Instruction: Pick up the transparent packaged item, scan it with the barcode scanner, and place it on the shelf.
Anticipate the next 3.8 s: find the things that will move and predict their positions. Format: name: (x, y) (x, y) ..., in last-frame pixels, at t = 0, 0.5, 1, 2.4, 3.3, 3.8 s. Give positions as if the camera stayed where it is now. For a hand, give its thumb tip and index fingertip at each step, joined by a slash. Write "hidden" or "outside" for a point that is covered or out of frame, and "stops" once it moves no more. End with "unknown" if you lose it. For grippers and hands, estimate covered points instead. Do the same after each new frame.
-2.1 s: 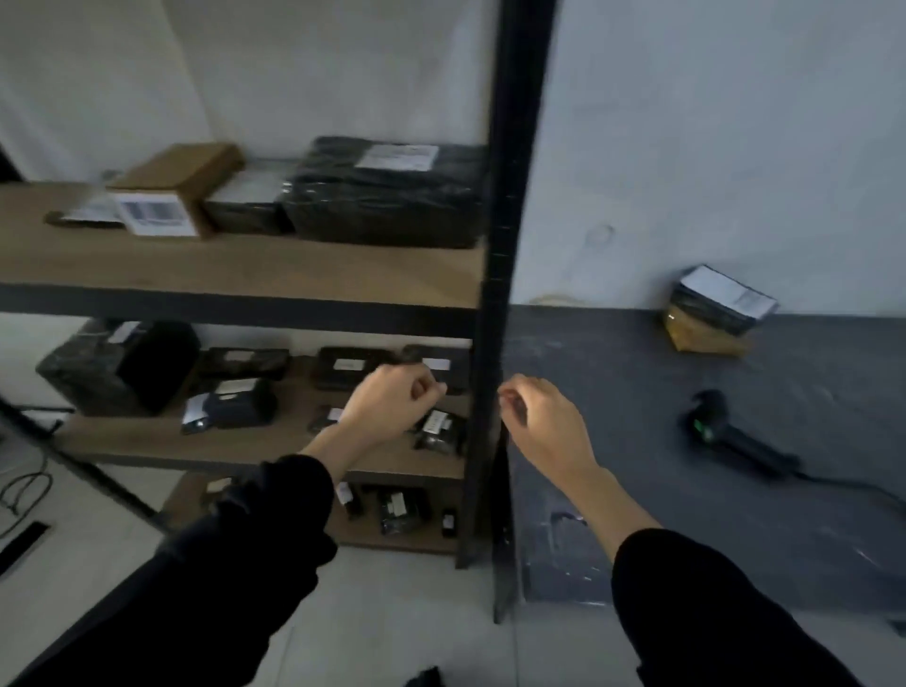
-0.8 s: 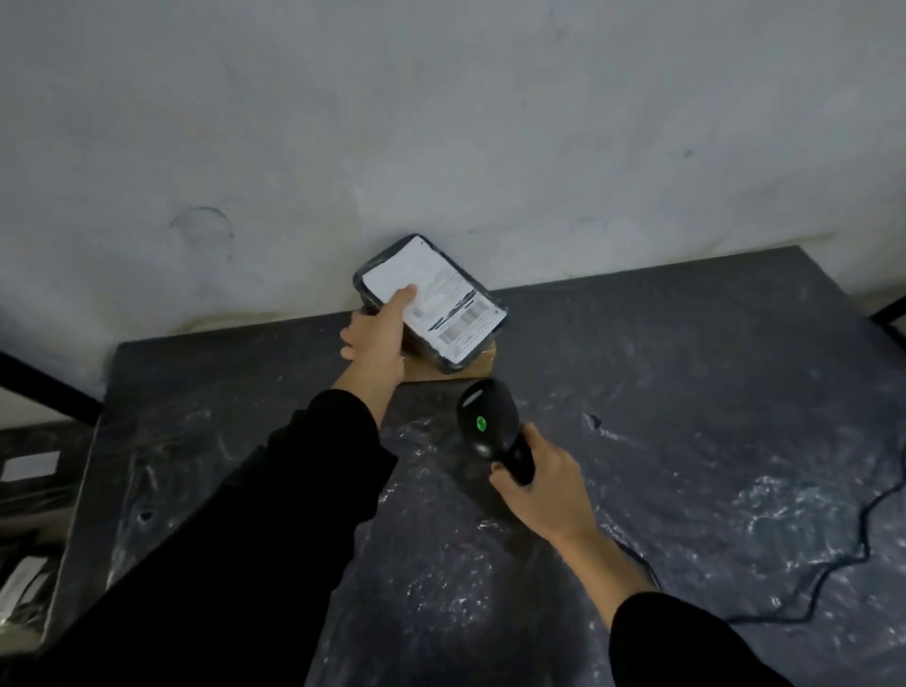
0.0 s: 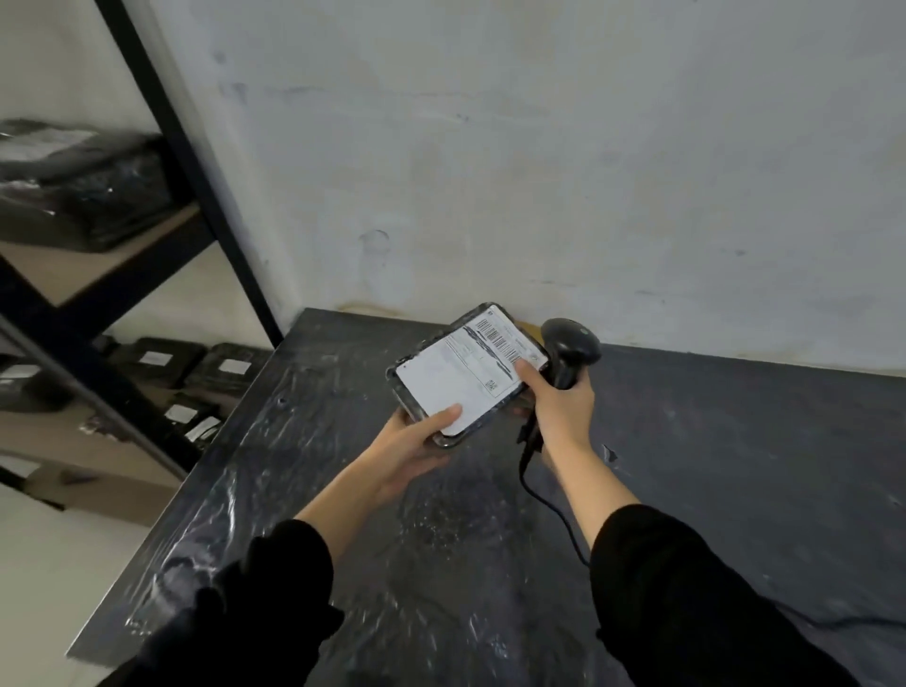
black plastic-wrapped package with white label: (467, 373) (455, 424) (419, 400) (415, 395) (380, 404) (317, 393)
black corded barcode scanner: (562, 365) (544, 382) (505, 409) (508, 413) (480, 440) (447, 466)
left hand: (458, 404)/(448, 401) (426, 434)/(425, 437) (414, 421)/(388, 420) (410, 422)/(385, 416) (380, 424)/(356, 432) (306, 414)/(311, 417)
right hand: (520, 360)/(547, 348) (514, 373)/(520, 370) (478, 404)/(483, 416) (485, 415)/(497, 434) (470, 474)/(485, 448) (427, 483)/(463, 445)

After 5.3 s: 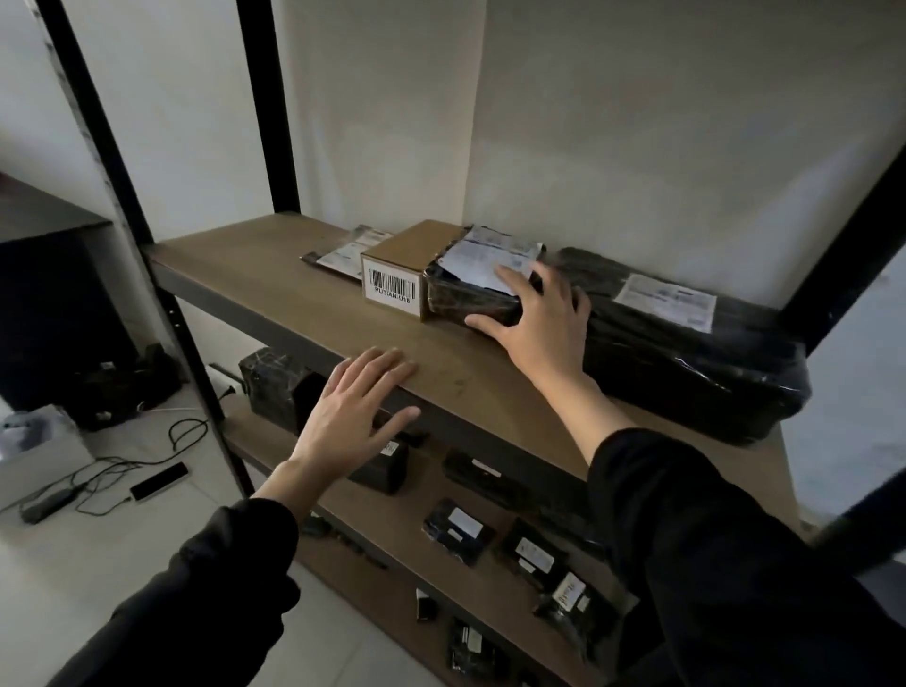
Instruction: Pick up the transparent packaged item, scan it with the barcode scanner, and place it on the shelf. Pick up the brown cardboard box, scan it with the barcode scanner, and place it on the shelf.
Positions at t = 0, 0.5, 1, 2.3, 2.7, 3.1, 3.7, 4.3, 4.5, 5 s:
black plastic-wrapped package with white label: (484, 272) (502, 255) (502, 255) hidden hidden hidden hidden hidden hidden hidden
left hand: (416, 408)/(411, 361) (413, 397)/(409, 358) outside/(593, 631) outside outside outside outside outside outside outside
right hand: (471, 312)/(507, 267) (480, 298)/(515, 252) outside outside outside outside outside outside outside outside

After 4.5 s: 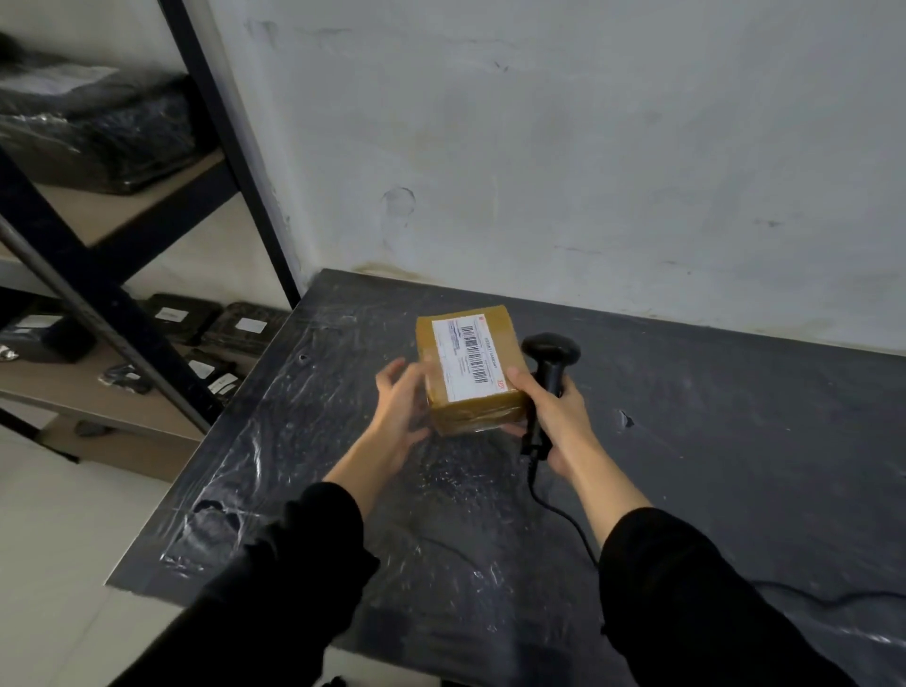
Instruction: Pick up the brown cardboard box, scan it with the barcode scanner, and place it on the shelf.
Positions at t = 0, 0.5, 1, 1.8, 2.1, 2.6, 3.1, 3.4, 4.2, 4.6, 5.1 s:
black corded barcode scanner: (545, 382) (548, 366) (496, 399) (504, 412) (508, 412) (508, 415) (510, 410) (510, 410) (499, 414) (486, 426) (486, 426)
brown taped cardboard box: (471, 368) (433, 392) (414, 370) (407, 368) (409, 370) (410, 370) (412, 366) (411, 366) (394, 376) (402, 345) outside
left hand: (436, 363)/(408, 362) (394, 389)/(399, 395) (400, 398)/(387, 397) (389, 398)/(379, 392) (390, 400)/(380, 393) (392, 399)/(383, 392) (395, 396)/(386, 389) (395, 396)/(385, 388) (378, 391)/(362, 410) (364, 364)/(369, 365) outside
right hand: (506, 373)/(523, 368) (513, 365)/(525, 362) (477, 382)/(476, 402) (495, 391)/(495, 426) (499, 394)/(500, 427) (499, 395)/(502, 430) (501, 391)/(503, 422) (501, 395)/(506, 423) (489, 436)/(514, 418) (467, 346)/(474, 338) outside/(15, 257)

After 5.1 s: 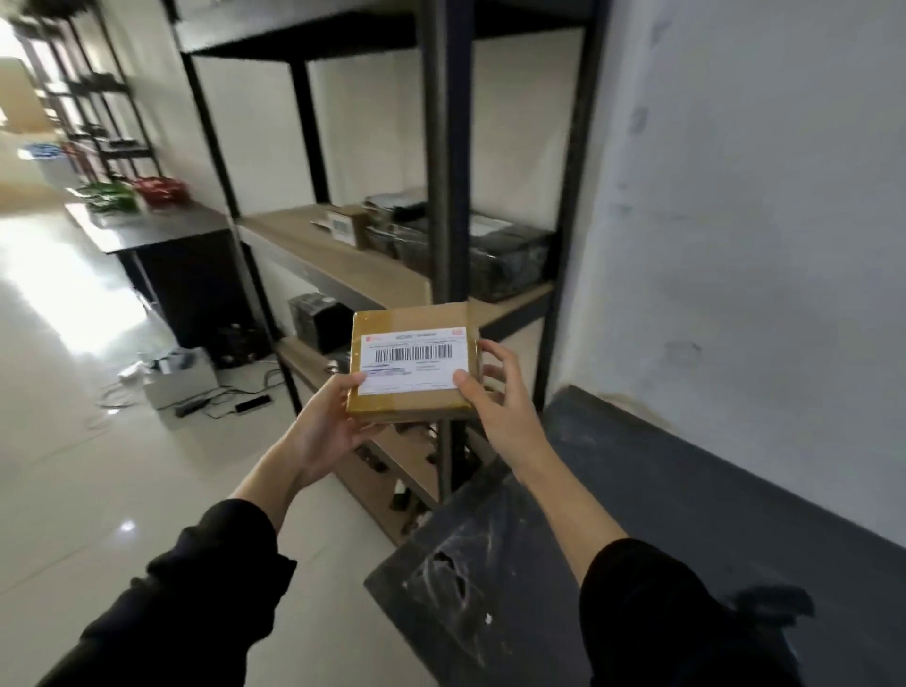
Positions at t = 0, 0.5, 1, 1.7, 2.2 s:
brown taped cardboard box: (415, 361) (242, 263) (268, 185) (293, 189) (290, 185)
left hand: (363, 378)/(383, 375) (210, 254)/(226, 272) (239, 212)/(258, 223) (275, 227)/(288, 224) (274, 225)/(289, 225)
right hand: (455, 375)/(472, 341) (260, 299)/(252, 242) (276, 215)/(289, 177) (299, 208)/(309, 187) (293, 202)/(306, 188)

